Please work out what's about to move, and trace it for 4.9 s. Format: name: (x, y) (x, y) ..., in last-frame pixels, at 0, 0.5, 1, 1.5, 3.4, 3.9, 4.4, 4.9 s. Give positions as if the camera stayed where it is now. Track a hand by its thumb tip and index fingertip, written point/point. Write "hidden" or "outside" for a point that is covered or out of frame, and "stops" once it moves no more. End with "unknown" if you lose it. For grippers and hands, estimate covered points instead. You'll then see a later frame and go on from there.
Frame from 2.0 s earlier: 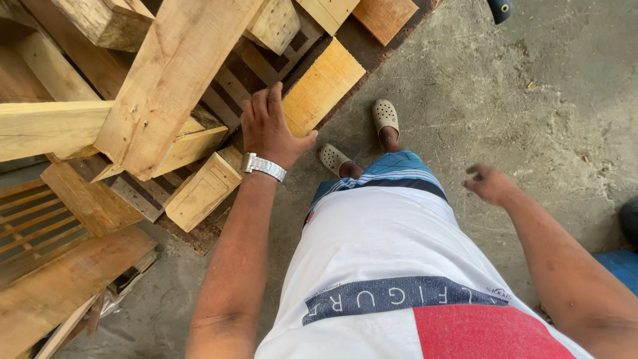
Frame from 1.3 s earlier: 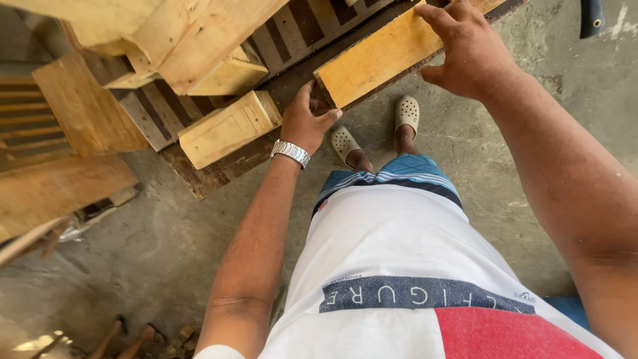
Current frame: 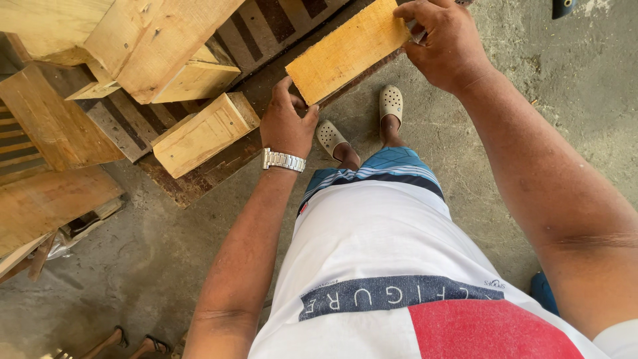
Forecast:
yellow wooden board: (347, 50) (357, 40) (359, 37) (359, 37) outside stops
claw hammer with yellow and black handle: (564, 7) (564, 7) (564, 7) (564, 7) (596, 10) outside (478, 31) (461, 49)
left hand: (315, 108)/(287, 78) (315, 108)/(287, 78) (315, 108)/(288, 77) (316, 108)/(288, 78) (376, 44)/(378, 42) (400, 7)/outside (397, 20)/(394, 15) (393, 29)/(396, 13)
right hand: (405, 43)/(400, 14) (407, 41)/(400, 10) (411, 37)/(401, 12) (410, 36)/(401, 12) outside (525, 55)/(513, 43) (482, 79)/(480, 63) (463, 89)/(467, 79)

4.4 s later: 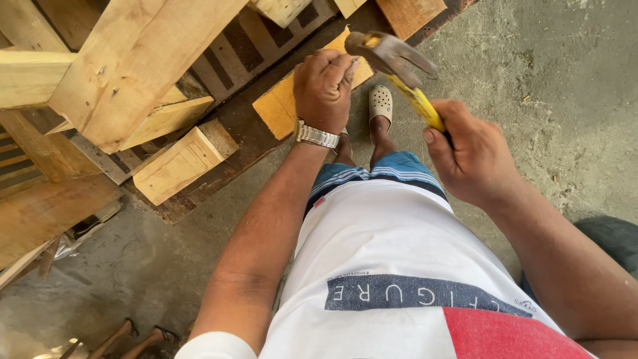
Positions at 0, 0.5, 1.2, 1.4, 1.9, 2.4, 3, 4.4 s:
yellow wooden board: (284, 105) (284, 105) (331, 70) (332, 71) (331, 71) (331, 72) (342, 67) (348, 58)
claw hammer with yellow and black handle: (417, 100) (407, 108) (440, 111) (432, 98) (426, 91) (426, 89) (424, 102) (488, 115)
left hand: (356, 63)/(352, 59) (354, 69)/(355, 57) (349, 93)/(325, 31) (349, 94)/(327, 38) (350, 94)/(325, 38) (350, 95)/(325, 39) (357, 94)/(328, 36) (365, 88)/(335, 31)
right hand: (430, 134)/(430, 116) (416, 137)/(422, 126) (432, 139)/(424, 150) (422, 124)/(407, 132) (418, 116)/(402, 125) (416, 115)/(402, 125) (425, 138)/(430, 128) (465, 146)/(463, 151)

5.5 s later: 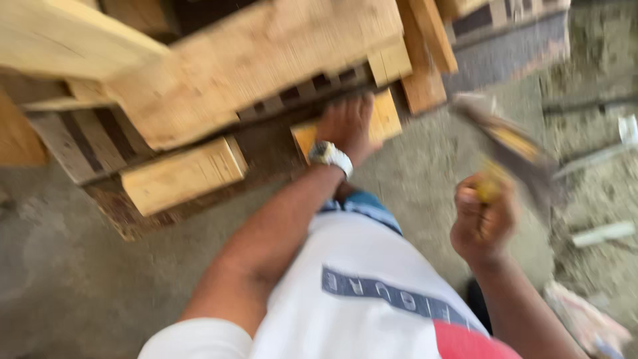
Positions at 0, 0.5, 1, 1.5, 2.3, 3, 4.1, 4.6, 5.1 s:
yellow wooden board: (381, 118) (382, 117) (382, 118) (381, 117) (366, 119) (384, 115) (367, 100) (364, 104) (362, 108)
claw hammer with yellow and black handle: (495, 168) (417, 152) (415, 157) (513, 83) (517, 59) stops
left hand: (380, 145)/(370, 96) (379, 148)/(369, 97) (376, 145)/(366, 96) (347, 160)/(348, 91) (366, 120)/(333, 139) (338, 154)/(332, 101) (357, 161)/(342, 108) (357, 171)/(331, 109) (342, 169)/(330, 125)
right hand: (462, 182)/(461, 181) (423, 181)/(431, 183) (419, 175)/(427, 175) (506, 115)/(519, 94) (400, 162)/(377, 103) (394, 136)/(380, 87) (393, 142)/(384, 98) (397, 149)/(385, 102) (398, 148)/(388, 106)

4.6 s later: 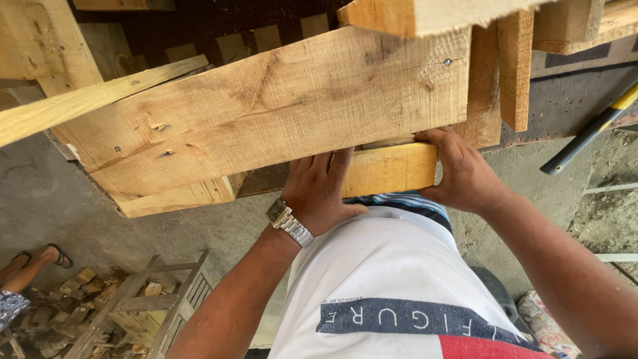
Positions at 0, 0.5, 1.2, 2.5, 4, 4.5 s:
yellow wooden board: (386, 170) (383, 171) (383, 171) (369, 156) stops
claw hammer with yellow and black handle: (613, 112) (613, 112) (613, 112) (613, 112) (620, 98) (573, 166)
left hand: (364, 214)/(349, 138) (349, 202)/(346, 150) (349, 205)/(347, 147) (485, 174)/(512, 120) unknown
right hand: (419, 191)/(421, 135) (420, 189)/(423, 139) (417, 192)/(421, 141) (588, 132)/outside (590, 124)/outside (530, 187)/(555, 183)

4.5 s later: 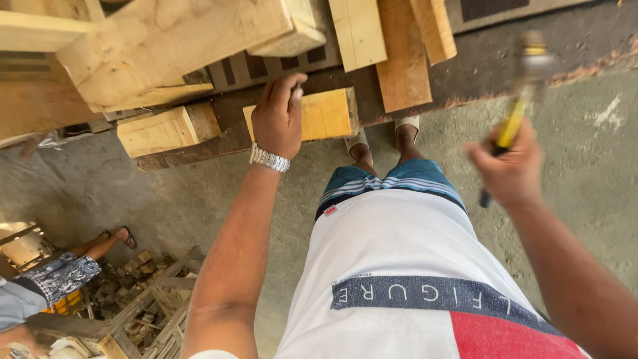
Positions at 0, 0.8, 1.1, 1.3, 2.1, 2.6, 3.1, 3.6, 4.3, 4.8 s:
yellow wooden board: (315, 116) (313, 106) (289, 104) (266, 102) (278, 112) (316, 122) (318, 124) (319, 128) (307, 134) (314, 143)
weathered wooden block: (352, 110) (352, 110) (352, 110) (327, 107) (331, 120) (353, 111) (328, 99) (324, 103) (340, 110) hidden
claw hammer with yellow and black handle: (513, 120) (483, 105) (474, 100) (466, 96) stops
metal nail: (298, 88) hidden hidden hidden hidden (278, 106) (280, 105) (280, 107) hidden hidden
left hand: (296, 91)/(301, 78) (302, 146)/(285, 95) (283, 143)/(256, 100) (273, 145)/(232, 100) (275, 152)/(245, 108) (302, 153)/(292, 101) (304, 147)/(295, 95) (307, 152)/(298, 91) (277, 155)/(272, 101) (274, 152)/(268, 111)

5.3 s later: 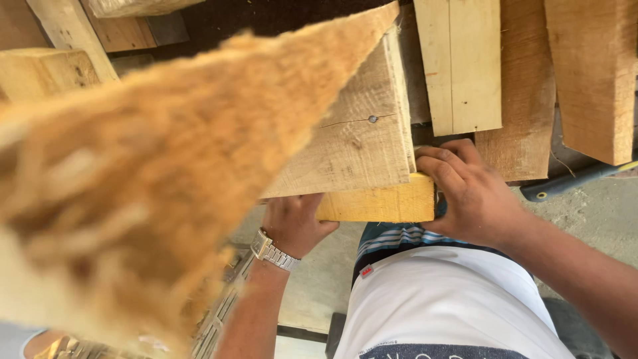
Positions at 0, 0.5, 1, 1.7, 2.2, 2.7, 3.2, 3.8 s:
yellow wooden board: (375, 202) (375, 199) (374, 198) (399, 196) (398, 197) (397, 197) (381, 198) (383, 196)
metal nail: hidden hidden hidden hidden hidden hidden (325, 203) (357, 188)
left hand: (330, 217)/(325, 177) (336, 222)/(327, 169) (338, 223)/(327, 167) (393, 227)/(394, 167) (393, 228)/(393, 169) (395, 230)/(397, 168) (346, 206)/(335, 173) (351, 187)/(358, 179)
right hand: (423, 219)/(419, 161) (421, 219)/(411, 157) (423, 218)/(411, 158) (422, 215)/(424, 154) (417, 217)/(422, 154) (425, 232)/(421, 152) (417, 200)/(428, 148) (415, 198)/(427, 148)

